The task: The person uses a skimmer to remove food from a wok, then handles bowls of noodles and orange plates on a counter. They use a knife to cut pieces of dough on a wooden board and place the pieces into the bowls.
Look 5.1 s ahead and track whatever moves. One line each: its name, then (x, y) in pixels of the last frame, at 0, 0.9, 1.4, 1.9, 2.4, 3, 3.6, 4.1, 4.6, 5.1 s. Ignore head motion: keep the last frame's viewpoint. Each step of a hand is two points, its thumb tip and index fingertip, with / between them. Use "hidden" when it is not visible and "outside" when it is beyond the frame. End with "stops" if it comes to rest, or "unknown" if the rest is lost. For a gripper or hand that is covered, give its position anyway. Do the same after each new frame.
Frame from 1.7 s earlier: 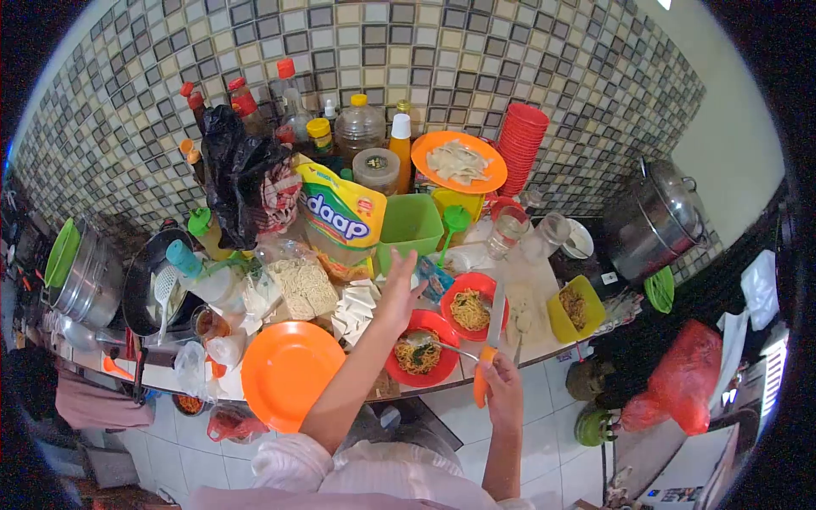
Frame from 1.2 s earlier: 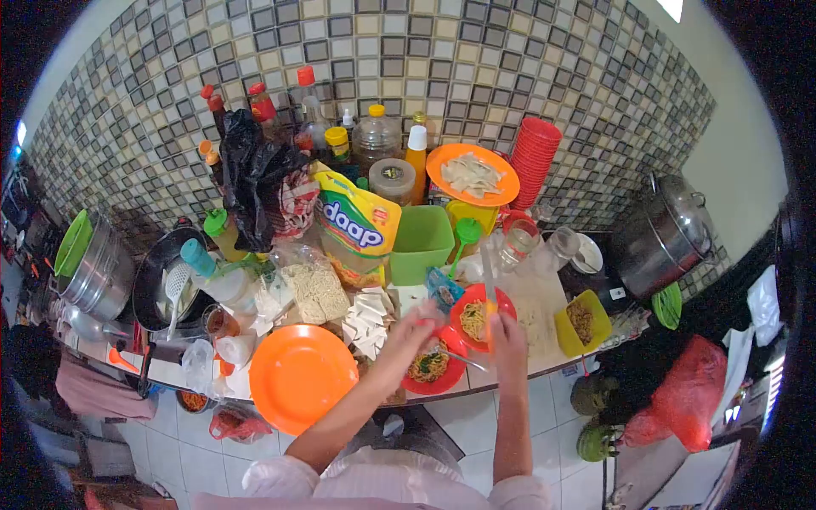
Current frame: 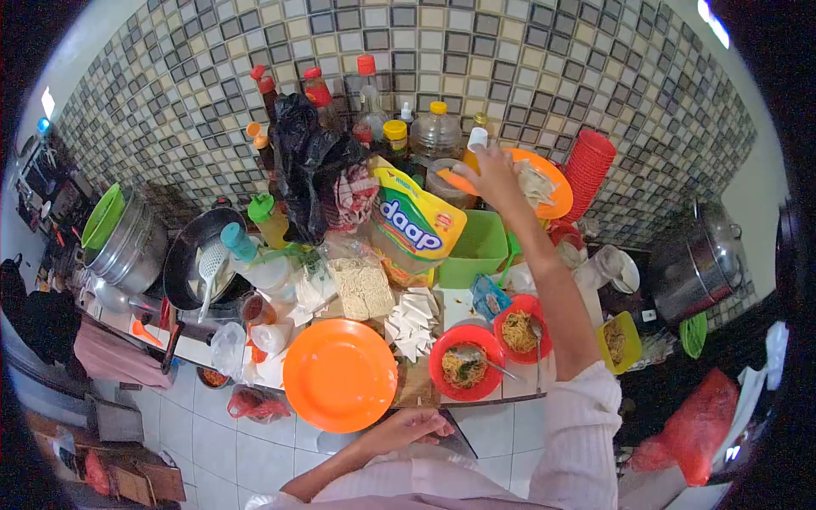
left hand: (440, 419)/(453, 427) (342, 433)/(341, 440) (267, 407)/(275, 410) (294, 398)/(302, 404) (294, 398)/(303, 402) (292, 398)/(301, 402) (290, 398)/(296, 407) (280, 404)/(292, 412) (272, 416)/(284, 424) (290, 432)/(299, 438)
right hand: (459, 172)/(475, 151) (392, 417)/(404, 417) (394, 389)/(402, 381) (388, 378)/(393, 373) (405, 380)/(413, 378) (414, 362)/(420, 357) (399, 384)/(408, 381) (399, 395)/(399, 393) (377, 399)/(379, 396) (388, 399)/(383, 399)

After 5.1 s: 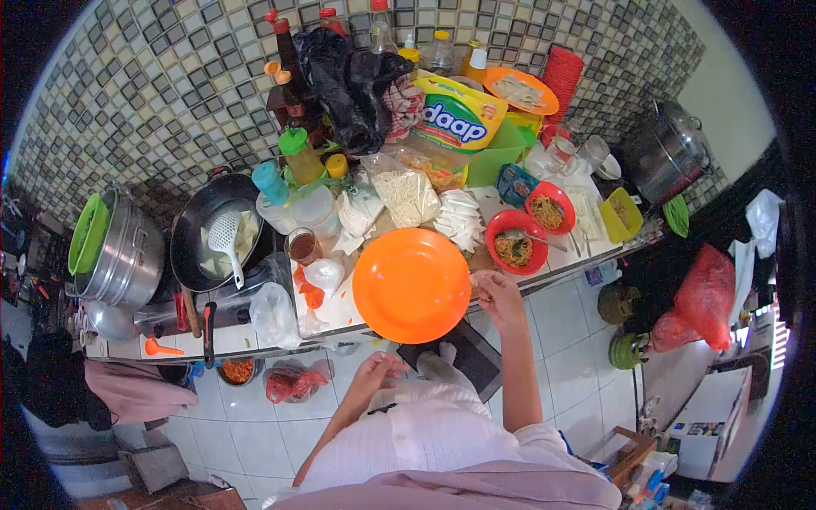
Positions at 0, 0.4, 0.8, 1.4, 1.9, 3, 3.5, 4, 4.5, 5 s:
small dough scrap: (474, 282) (479, 276) (518, 259) (579, 231) hidden (550, 202) (520, 195) (478, 223) (355, 327) (299, 368)
left hand: (389, 357)/(396, 361) (423, 360)/(426, 360) (476, 345)/(477, 342) (519, 325)/(516, 327) (514, 318)/(513, 320) (509, 319)/(507, 320) (501, 319)/(499, 319) (482, 339)/(479, 334) (394, 379)/(400, 377) (329, 411)/(337, 409)
right hand: (482, 275)/(476, 277) (490, 268)/(484, 273) (527, 256)/(524, 258) (582, 233)/(577, 230) (613, 230)/(612, 227) (557, 200)/(552, 199) (524, 196)/(521, 191) (490, 226)/(473, 221) (364, 323)/(356, 318) (304, 366)/(302, 363)

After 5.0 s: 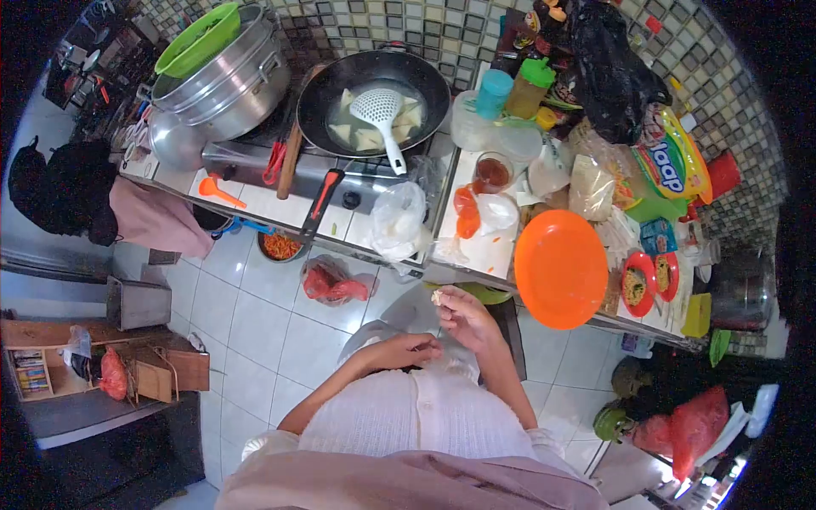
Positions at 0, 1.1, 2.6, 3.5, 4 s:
crumpled white plastic bag: hidden hidden (420, 318) (434, 300) (442, 306)
left hand: (437, 356)/(437, 354) (399, 280)/(392, 275) (387, 311)/(397, 299) (407, 319)/(417, 289) (414, 312)/(420, 283)
right hand: (445, 298)/(441, 293) (463, 329)/(459, 330) (464, 322)/(462, 322) (429, 304)/(428, 298) (434, 321)/(442, 304)

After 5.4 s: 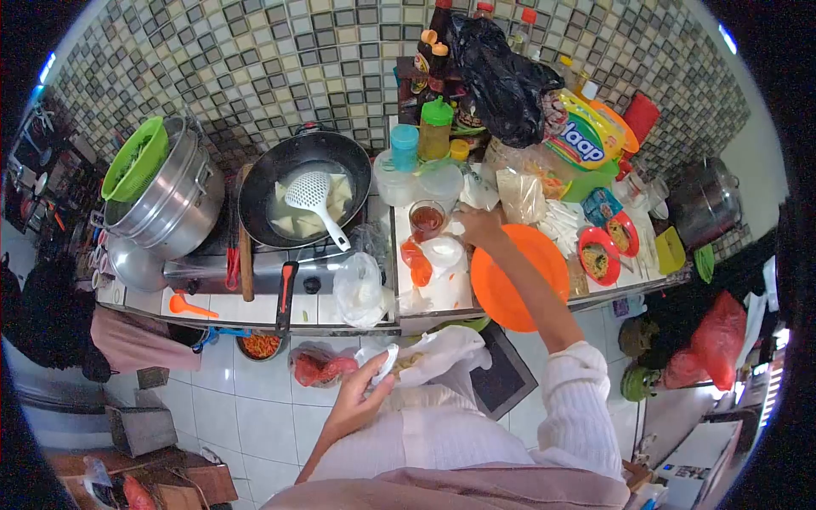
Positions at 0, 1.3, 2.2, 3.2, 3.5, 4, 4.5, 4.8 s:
crumpled white plastic bag: (427, 357) (414, 346) (416, 345) (415, 341) (416, 342) (418, 347) (412, 354) (402, 356)
right hand: (464, 230)/(456, 215) (418, 351)/(419, 339) (492, 224)/(493, 215) (466, 221)/(487, 205) (472, 223)/(486, 207) (474, 222)/(485, 210) (473, 216)/(484, 205) (465, 219)/(474, 209)

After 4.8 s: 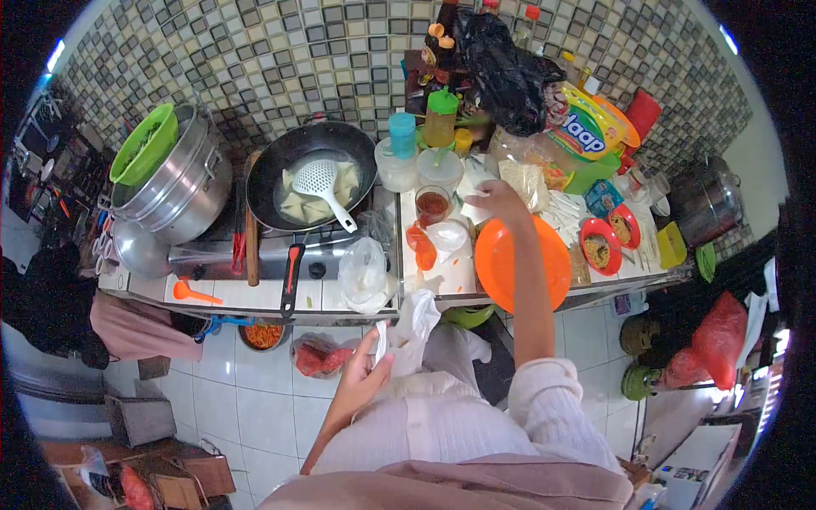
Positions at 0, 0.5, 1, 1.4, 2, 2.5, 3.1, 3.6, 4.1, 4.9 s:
crumpled white plastic bag: (407, 334) (404, 340) (406, 342) (380, 361) (351, 365) (364, 330) hidden hidden hidden hidden
small blue-lidded cup: (402, 134) (402, 134) (402, 134) (402, 134) (402, 134) (402, 134) (402, 134) (402, 134) (409, 134) (423, 133)
clear round plastic tub: (398, 164) (398, 164) (398, 164) (398, 164) (398, 164) (398, 164) (398, 164) (398, 164) (401, 164) (417, 162)
left hand: (392, 360)/(384, 328) (385, 357)/(367, 320) (384, 363)/(385, 345) (369, 371)/(358, 343) (358, 372)/(355, 366) (369, 337)/(366, 335) (393, 333)/(397, 333) (385, 178)/(371, 153) (392, 170)/(382, 142) (413, 168)/(394, 146)
right hand: (470, 204)/(478, 195) (401, 345)/(405, 341) (375, 370)/(370, 363) (415, 389)/(413, 377) (435, 367)/(435, 349) (451, 391)/(453, 375) (441, 305)/(444, 296) (449, 192)/(463, 174) (427, 174)/(438, 141) (438, 183)/(446, 143)

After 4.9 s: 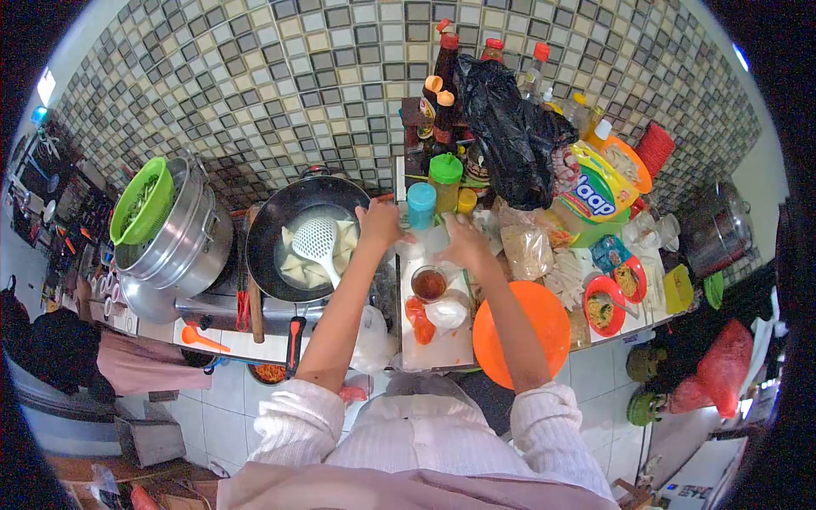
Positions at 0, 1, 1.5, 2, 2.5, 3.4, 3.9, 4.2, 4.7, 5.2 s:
left hand: (411, 243)/(392, 217) (407, 231)/(398, 224) (411, 229)/(401, 220) (406, 271)/(403, 258) (416, 349)/(418, 348) (406, 339)/(401, 339) (360, 344)/(334, 337) (345, 343)/(328, 339) (326, 377)/(330, 372) (266, 375)/(289, 372)
right hand: (436, 262)/(446, 215) (451, 272)/(485, 255) (460, 260)/(493, 245) (480, 297)/(488, 285) (468, 303)/(473, 294) (489, 331)/(495, 330) (439, 363)/(438, 348) (413, 387)/(411, 373) (352, 333)/(355, 302) (333, 273)/(330, 264)

